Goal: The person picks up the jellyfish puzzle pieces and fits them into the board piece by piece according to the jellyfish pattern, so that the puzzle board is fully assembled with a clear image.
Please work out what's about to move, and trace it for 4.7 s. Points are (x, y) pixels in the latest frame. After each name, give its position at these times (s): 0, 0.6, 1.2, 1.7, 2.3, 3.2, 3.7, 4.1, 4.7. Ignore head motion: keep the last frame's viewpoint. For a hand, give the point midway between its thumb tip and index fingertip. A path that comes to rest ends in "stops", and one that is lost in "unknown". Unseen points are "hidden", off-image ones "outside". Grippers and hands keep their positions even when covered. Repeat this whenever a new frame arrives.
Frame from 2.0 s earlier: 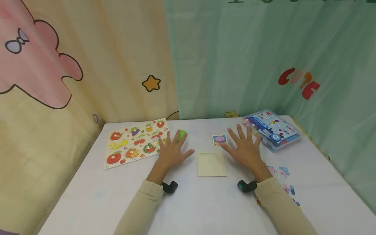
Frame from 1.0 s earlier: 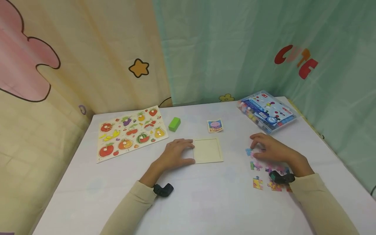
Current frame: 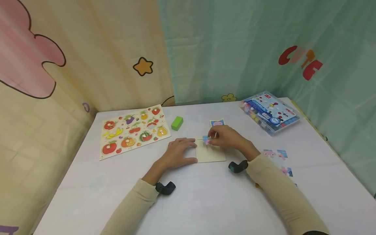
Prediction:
pink jellyfish eyes puzzle piece: (269, 153) (269, 153) (269, 153) (269, 153) (269, 154) (269, 154) (268, 153) (255, 144) (209, 141)
right hand: (208, 141) (203, 143) (202, 143) (202, 142) (257, 146) (268, 156) (267, 154) (253, 146) (209, 142)

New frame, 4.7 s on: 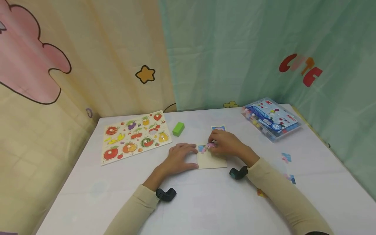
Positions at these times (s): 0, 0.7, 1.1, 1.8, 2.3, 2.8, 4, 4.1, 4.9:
blue and pink corner puzzle piece: (286, 157) (286, 157) (286, 157) (286, 157) (286, 157) hidden (286, 157) (285, 155) (223, 145)
right hand: (210, 148) (207, 149) (206, 149) (206, 149) (217, 145) (276, 149) (289, 158) (288, 157) (224, 146)

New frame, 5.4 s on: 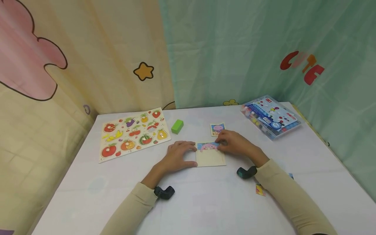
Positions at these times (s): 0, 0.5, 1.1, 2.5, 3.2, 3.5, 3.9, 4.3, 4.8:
green and pink edge puzzle piece: hidden hidden hidden (258, 172) (258, 172) (258, 172) (254, 162) (213, 150) (202, 152)
right hand: (216, 147) (216, 147) (217, 144) (263, 173) (262, 174) (262, 174) (259, 163) (218, 151) (206, 152)

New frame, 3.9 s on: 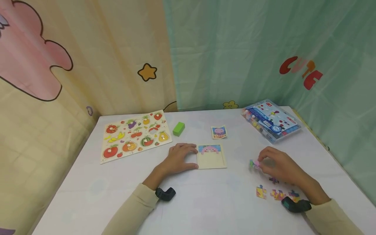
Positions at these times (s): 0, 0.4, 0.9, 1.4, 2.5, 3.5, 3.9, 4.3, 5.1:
green and pink edge puzzle piece: (254, 164) (214, 152) (203, 154) stops
pink and purple center puzzle piece: hidden hidden hidden hidden hidden hidden (274, 177) (274, 176) (260, 163)
right hand: (259, 166) (218, 153) (207, 154) (207, 154) (204, 155) (230, 152) (273, 172) (276, 178) (264, 165)

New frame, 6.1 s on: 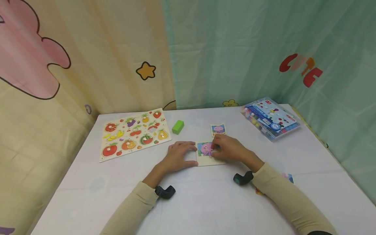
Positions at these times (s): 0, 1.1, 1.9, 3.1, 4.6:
right hand: (211, 153) (209, 153) (209, 152) (293, 175) (289, 177)

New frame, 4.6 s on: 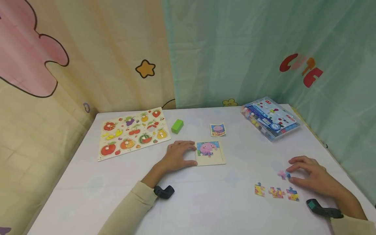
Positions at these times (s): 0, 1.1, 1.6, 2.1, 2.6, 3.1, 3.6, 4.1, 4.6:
pink and dark blue edge puzzle piece: (284, 175) (216, 150) stops
right hand: (289, 177) (219, 153) (218, 152) (216, 152) (215, 153) (217, 150) (248, 174) (259, 191) (262, 192)

